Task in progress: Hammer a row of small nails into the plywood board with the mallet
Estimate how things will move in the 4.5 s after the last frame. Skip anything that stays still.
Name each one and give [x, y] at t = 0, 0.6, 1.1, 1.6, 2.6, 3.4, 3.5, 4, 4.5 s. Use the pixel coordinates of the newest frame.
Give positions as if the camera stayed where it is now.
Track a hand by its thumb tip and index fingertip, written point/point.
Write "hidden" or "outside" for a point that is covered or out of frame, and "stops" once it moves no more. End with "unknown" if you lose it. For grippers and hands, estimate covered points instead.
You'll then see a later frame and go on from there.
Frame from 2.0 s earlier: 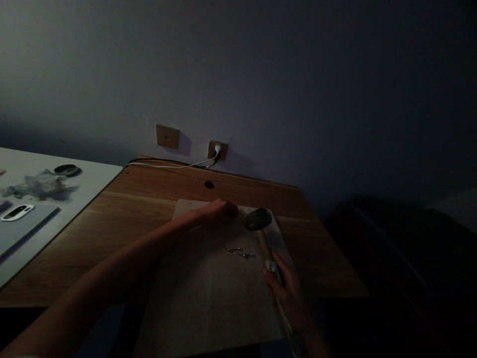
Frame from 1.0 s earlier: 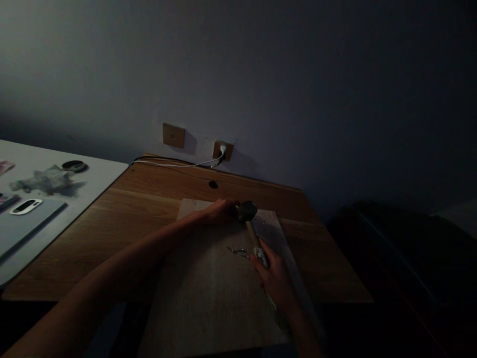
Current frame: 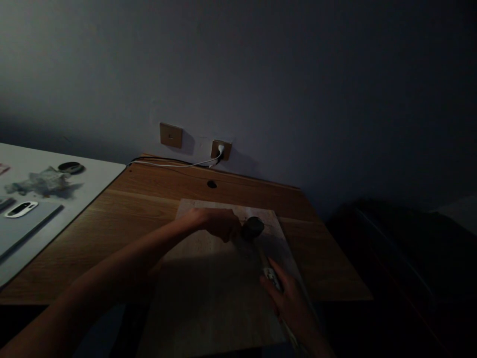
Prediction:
rubber mallet with pale handle: [267, 267] [265, 268] [256, 254] [250, 248] [274, 266] [274, 273] [274, 274] [251, 254] [242, 248]
small metal nail: [237, 235] [227, 213] [229, 211] [229, 210] hidden [236, 218] stops
small metal nail: hidden hidden hidden hidden [245, 235] [222, 213] [221, 213] stops
left hand: [223, 236]/[231, 241] [222, 217]/[228, 216] [223, 217]/[230, 213] [223, 218]/[232, 209] [236, 243]/[239, 240] [215, 216]/[222, 217] [216, 217]/[221, 217] [216, 217]/[223, 212] [217, 217]/[223, 208]
right hand: [260, 274]/[260, 257] [261, 274]/[260, 259] [250, 257]/[249, 243] [243, 248]/[242, 236] [266, 270]/[267, 255] [270, 277]/[268, 259] [270, 277]/[268, 260] [244, 257]/[242, 241] [235, 252]/[234, 235]

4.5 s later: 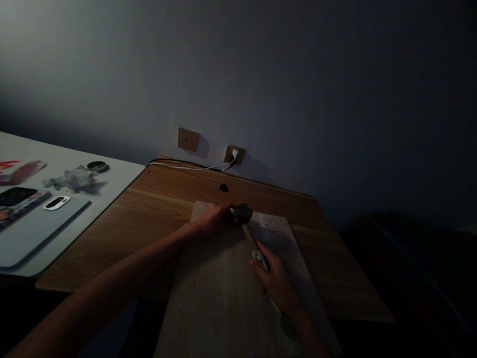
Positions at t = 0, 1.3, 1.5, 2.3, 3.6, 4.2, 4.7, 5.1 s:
rubber mallet with pale handle: [256, 254] [284, 281] [285, 282] [251, 252] [289, 281] [284, 280] [263, 276] [252, 255]
small metal nail: [233, 213] hidden hidden hidden [245, 223] stops
small metal nail: hidden [236, 214] [233, 216] [231, 212] [245, 228] stops
small metal nail: hidden [265, 264] [265, 264] hidden [273, 264] [223, 212] [220, 213] [218, 216]
left hand: [230, 220]/[237, 212] [227, 217]/[231, 220] [223, 216]/[226, 218] [222, 218]/[230, 210] [269, 271]/[272, 271] [217, 213]/[221, 215] [215, 216]/[220, 217] [215, 217]/[219, 217]
right hand: [250, 256]/[247, 240] [285, 286]/[281, 270] [285, 286]/[280, 270] [247, 256]/[243, 240] [287, 288]/[283, 268] [282, 286]/[279, 270] [259, 282]/[256, 264] [247, 258]/[244, 245]

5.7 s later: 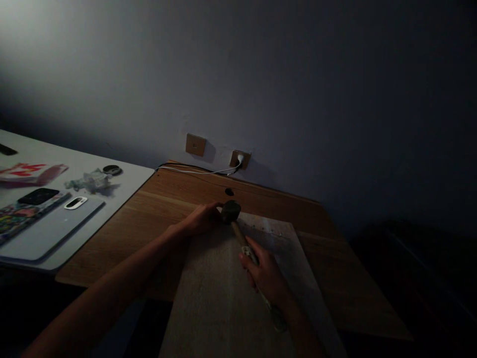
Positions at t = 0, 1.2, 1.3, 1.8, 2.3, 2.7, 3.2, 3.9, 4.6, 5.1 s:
rubber mallet with pale handle: [246, 251] [283, 297] [281, 295] [252, 286] stops
plywood board: [241, 281] [241, 281] [241, 281] [255, 282] [326, 282] [327, 283] [283, 280] [218, 271] [219, 279] [219, 279]
small metal nail: [221, 214] [242, 228] [245, 230] [245, 230] [245, 230] [245, 230] [245, 230] [245, 230] [216, 213] hidden
left hand: [219, 222]/[226, 209] [218, 220]/[223, 210] [213, 225]/[217, 215] [210, 282]/[220, 274] [296, 307]/[295, 280] [307, 315]/[304, 294] [245, 281]/[252, 276] [201, 225]/[202, 220] [201, 216]/[208, 213] [205, 213]/[208, 206]
right hand: [239, 253]/[234, 241] [279, 299]/[284, 274] [278, 300]/[279, 276] [319, 308]/[312, 291] [386, 309]/[373, 299] [395, 313]/[391, 309] [359, 310]/[355, 302] [283, 285]/[279, 285] [277, 237]/[275, 238] unknown

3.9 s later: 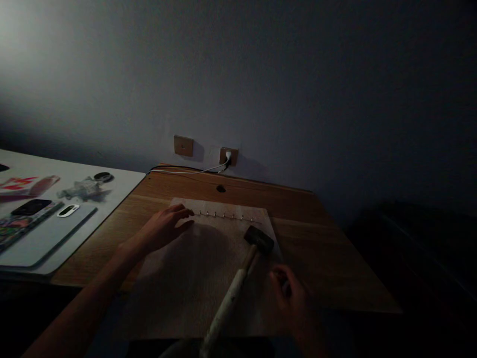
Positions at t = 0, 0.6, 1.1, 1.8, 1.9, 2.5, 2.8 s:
left hand: [192, 222]/[194, 217] [192, 214]/[199, 210] [196, 210]/[198, 204] [202, 213]/[203, 210] [200, 213]/[202, 212] [195, 194]/[198, 203] [206, 214]/[208, 213]
right hand: [272, 271]/[270, 271] [266, 226]/[265, 228] unknown

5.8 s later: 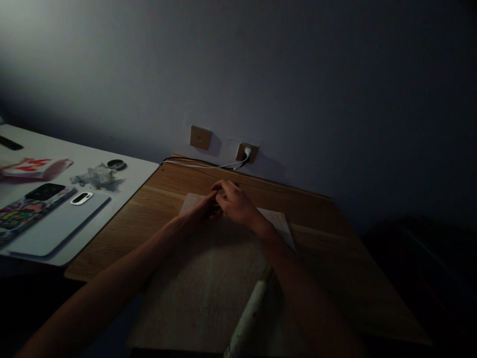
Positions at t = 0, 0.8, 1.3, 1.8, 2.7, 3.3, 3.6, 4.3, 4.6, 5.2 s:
rubber mallet with pale handle: [261, 285] [261, 285] [261, 285] [261, 285] [261, 285] [261, 285] [282, 302] [321, 294] stops
plywood board: [225, 275] [229, 264] [226, 264] [183, 246] [219, 259] [246, 280] stops
left hand: [223, 192]/[221, 207] [239, 254]/[244, 251] [166, 266]/[172, 260] [112, 239]/[113, 239] [161, 264]/[165, 246] [220, 260]/[225, 252] [237, 251]/[238, 254] [236, 242]/[235, 248] [263, 226]/[269, 229] [277, 230]/[280, 235]
right hand: [221, 195]/[212, 193] [311, 281]/[305, 269] [303, 291]/[298, 281] [246, 277]/[241, 262] [291, 284]/[286, 272] [293, 307]/[282, 287] [270, 304]/[263, 296] [311, 292]/[303, 276] [318, 288]/[300, 289] [318, 289]/[303, 290]

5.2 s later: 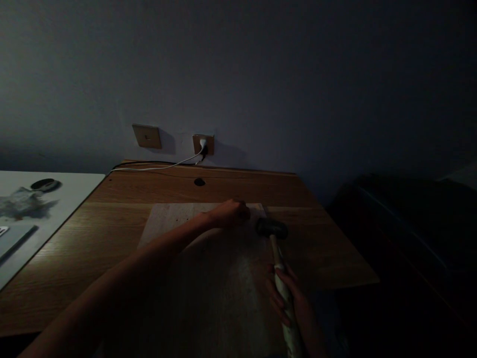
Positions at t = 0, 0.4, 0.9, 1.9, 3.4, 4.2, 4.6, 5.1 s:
rubber mallet with pale handle: [279, 268] [280, 268] [283, 268] [269, 251] [273, 258] stops
left hand: [242, 218]/[246, 221] [243, 219]/[252, 216] [243, 219]/[252, 211] [245, 219]/[252, 207] [216, 238]/[217, 240] [215, 237]/[211, 238] [247, 219]/[248, 218] [244, 219]/[251, 212]
right hand: [275, 266]/[266, 270] [276, 265]/[261, 271] [276, 260]/[273, 282] [259, 251]/[265, 234] [264, 256]/[269, 244] stops

